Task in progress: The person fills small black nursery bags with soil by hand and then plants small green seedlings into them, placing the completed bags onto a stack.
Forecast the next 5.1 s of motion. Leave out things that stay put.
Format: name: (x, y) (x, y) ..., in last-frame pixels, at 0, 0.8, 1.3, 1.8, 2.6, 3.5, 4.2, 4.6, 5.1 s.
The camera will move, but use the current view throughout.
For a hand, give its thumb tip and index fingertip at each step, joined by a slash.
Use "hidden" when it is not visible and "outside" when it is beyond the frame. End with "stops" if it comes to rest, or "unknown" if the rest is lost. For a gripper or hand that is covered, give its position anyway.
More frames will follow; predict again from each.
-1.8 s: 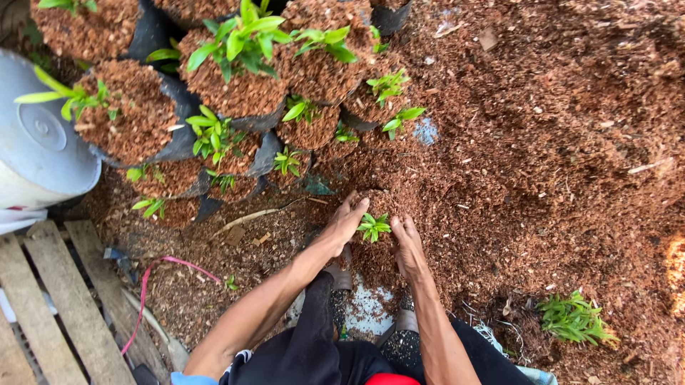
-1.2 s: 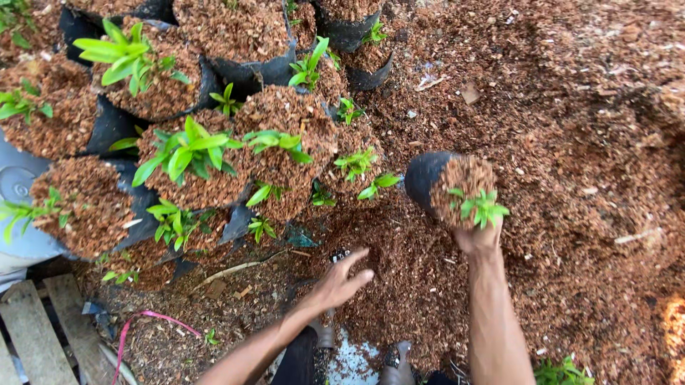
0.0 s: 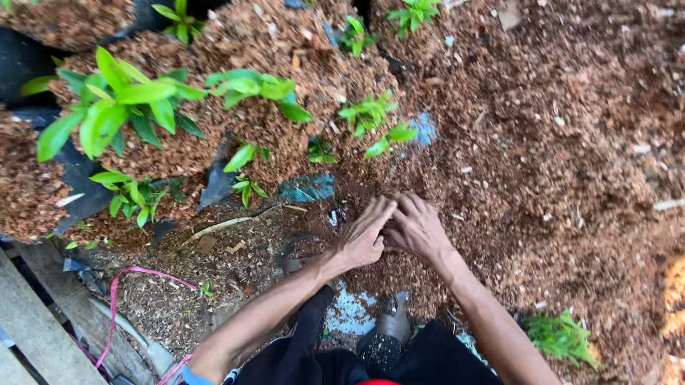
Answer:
pale woven sack: (469, 344) (469, 344) outside outside outside outside outside stops
bundle of empty black plastic bags: hidden hidden hidden hidden outside outside outside outside (523, 177)
left hand: (378, 238)/(388, 199) (416, 281)/(433, 277) (351, 282)/(360, 266) (304, 299)/(308, 283) outside outside outside outside/(538, 331) (454, 198)/(427, 172)
right hand: (387, 230)/(389, 200) (588, 313)/(602, 295) outside (443, 376)/(446, 361) outside outside outside (556, 351)/(550, 333) (579, 213)/(580, 187)

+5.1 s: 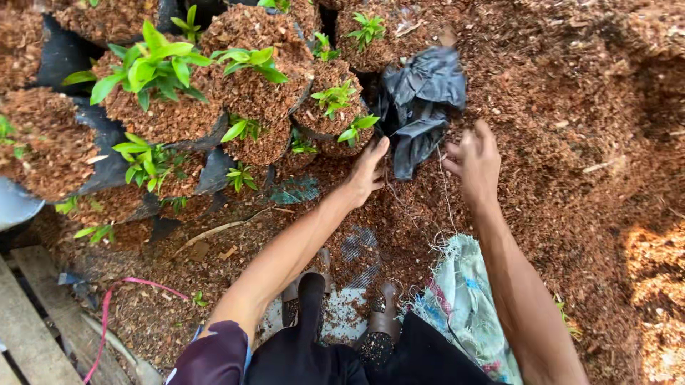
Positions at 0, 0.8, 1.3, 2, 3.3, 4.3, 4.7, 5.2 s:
bundle of empty black plastic bags: (422, 102) (422, 102) (422, 102) (422, 102) (388, 81) (285, 253) (208, 259) (208, 259)
black nursery bag: hidden (415, 147) (404, 153) (356, 184) (313, 222) (328, 310) (329, 291) (337, 303)
left hand: (385, 144)/(374, 144) (405, 147)/(398, 165) (392, 171)/(385, 151) (352, 189)/(351, 202) (292, 225)/(291, 191) (318, 286)/(322, 285) (311, 278)/(326, 253) (319, 288)/(342, 264)
right hand: (470, 131)/(480, 125) outside/(519, 380) (585, 382)/(592, 357) (391, 218)/(422, 201) (358, 149)/(398, 69) (300, 256)/(289, 241) (349, 194)/(357, 125) (307, 221)/(309, 205)

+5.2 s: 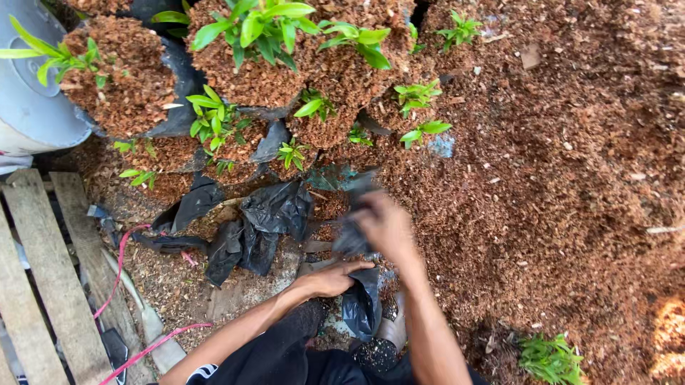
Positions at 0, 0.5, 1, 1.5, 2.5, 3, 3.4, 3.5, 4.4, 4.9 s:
black nursery bag: (362, 303) (378, 250) (403, 214) (412, 229) (409, 227) (416, 228) (416, 229) (415, 226) (413, 225) (423, 229)
left hand: (348, 284)/(375, 266) (356, 246)/(370, 214) (384, 215)/(374, 181) (383, 243)/(393, 199) (388, 243)/(375, 213) (400, 228)/(411, 199) (395, 225)/(409, 203) (395, 223)/(405, 200) (378, 240)/(391, 206) (387, 244)/(401, 209)
right hand: (360, 217)/(364, 201) (529, 203)/(562, 192) (462, 246)/(476, 230) (397, 231)/(413, 224) (445, 276)/(493, 246) (442, 253)/(435, 236) (398, 233)/(399, 229) (401, 232)/(396, 231) (592, 218)/(606, 215) outside

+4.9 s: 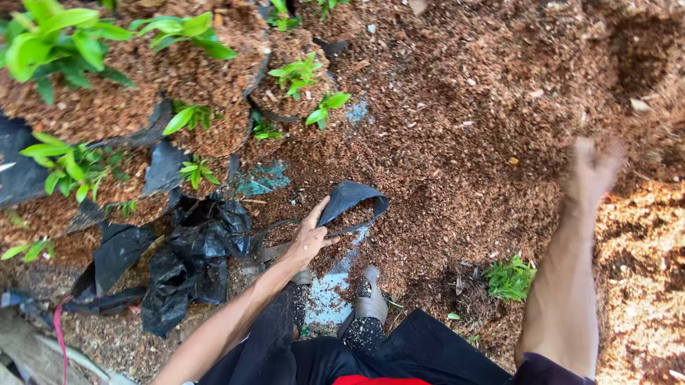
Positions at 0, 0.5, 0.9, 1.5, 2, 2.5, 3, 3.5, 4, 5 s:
black nursery bag: (353, 209) (355, 213) (347, 214) (352, 209) (339, 218) stops
left hand: (322, 234)/(326, 196) (342, 201)/(342, 182) (328, 202)/(326, 187) (326, 203)/(335, 191) (305, 219)/(312, 193) (323, 212)/(311, 183) (313, 206)/(322, 188) (306, 209)/(306, 210) (306, 205)/(312, 181) (307, 209)/(300, 207)
right hand: (583, 144)/(614, 143) (463, 141)/(518, 111) (412, 211)/(418, 193) (343, 228)/(346, 207) (364, 226)/(364, 223) (377, 233)/(388, 210) (334, 234)/(351, 198) (355, 223)/(362, 221) (372, 226)/(373, 211) (368, 238)/(370, 230)

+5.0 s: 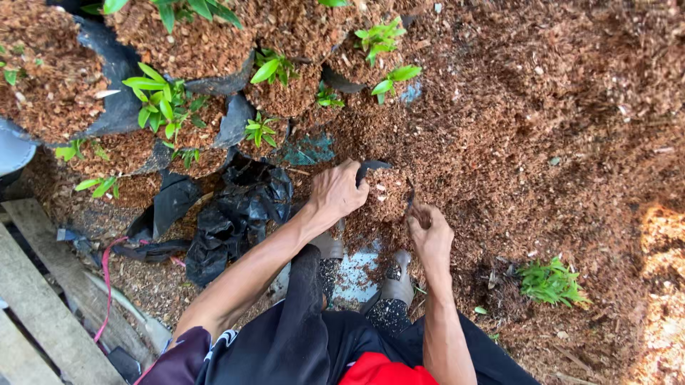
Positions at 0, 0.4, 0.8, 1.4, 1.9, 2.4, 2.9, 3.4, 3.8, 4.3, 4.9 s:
bunch of green seedlings: (549, 282) (549, 282) (549, 282) (549, 282) (549, 282) (541, 292) (540, 299) (541, 300) (531, 294) (525, 291) (515, 283)
left hand: (361, 181)/(353, 179) (360, 182)/(354, 183) (365, 176)/(354, 179) (437, 243)/(449, 216) (505, 304)/(507, 282) (507, 317)/(514, 296) (510, 320)/(519, 300) (526, 312)/(523, 292) (515, 305)/(512, 294) (528, 322)/(512, 290) (518, 305)/(501, 279)
right hand: (416, 217)/(418, 210) (379, 195)/(372, 194) (422, 192)/(427, 185) (543, 343)/(537, 342) (511, 309)/(512, 304) (511, 309)/(518, 306) (515, 317)/(519, 309) (512, 319)/(515, 318) (512, 318)/(512, 313) (516, 314)/(520, 307) (512, 318)/(511, 314)

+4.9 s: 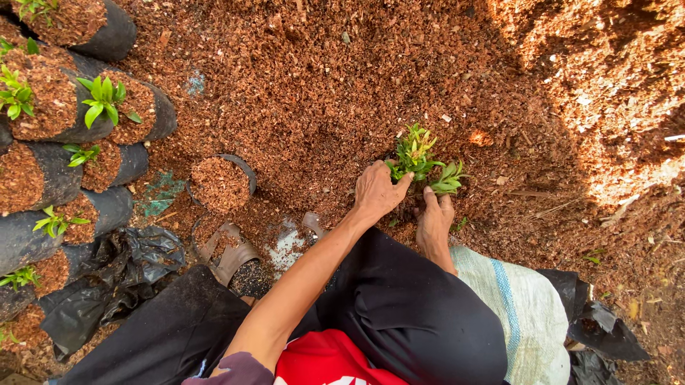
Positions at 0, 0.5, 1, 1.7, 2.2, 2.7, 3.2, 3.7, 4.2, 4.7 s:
bunch of green seedlings: (413, 155) (414, 151) (433, 133) stops
single green seedling: (446, 180) (504, 196) (418, 133) (367, 111) (344, 113) (315, 87) (118, 146) (193, 176) (212, 177) (226, 181)
left hand: (410, 176)/(390, 164) (411, 176)/(393, 158) (412, 154)/(408, 135) (366, 130)/(368, 120) (352, 139)/(347, 121) (319, 119)/(313, 94) (132, 165)/(120, 140) (200, 182)/(191, 172) (210, 183)/(207, 172) (218, 184)/(214, 175)
right hand: (428, 188)/(428, 185) (481, 196)/(477, 190) (410, 159)/(411, 149) (370, 159)/(373, 144) (351, 168)/(361, 134) (317, 142)/(323, 85) (248, 222)/(209, 178) (250, 178)/(238, 178) (227, 187)/(218, 167) (233, 144)/(220, 121)

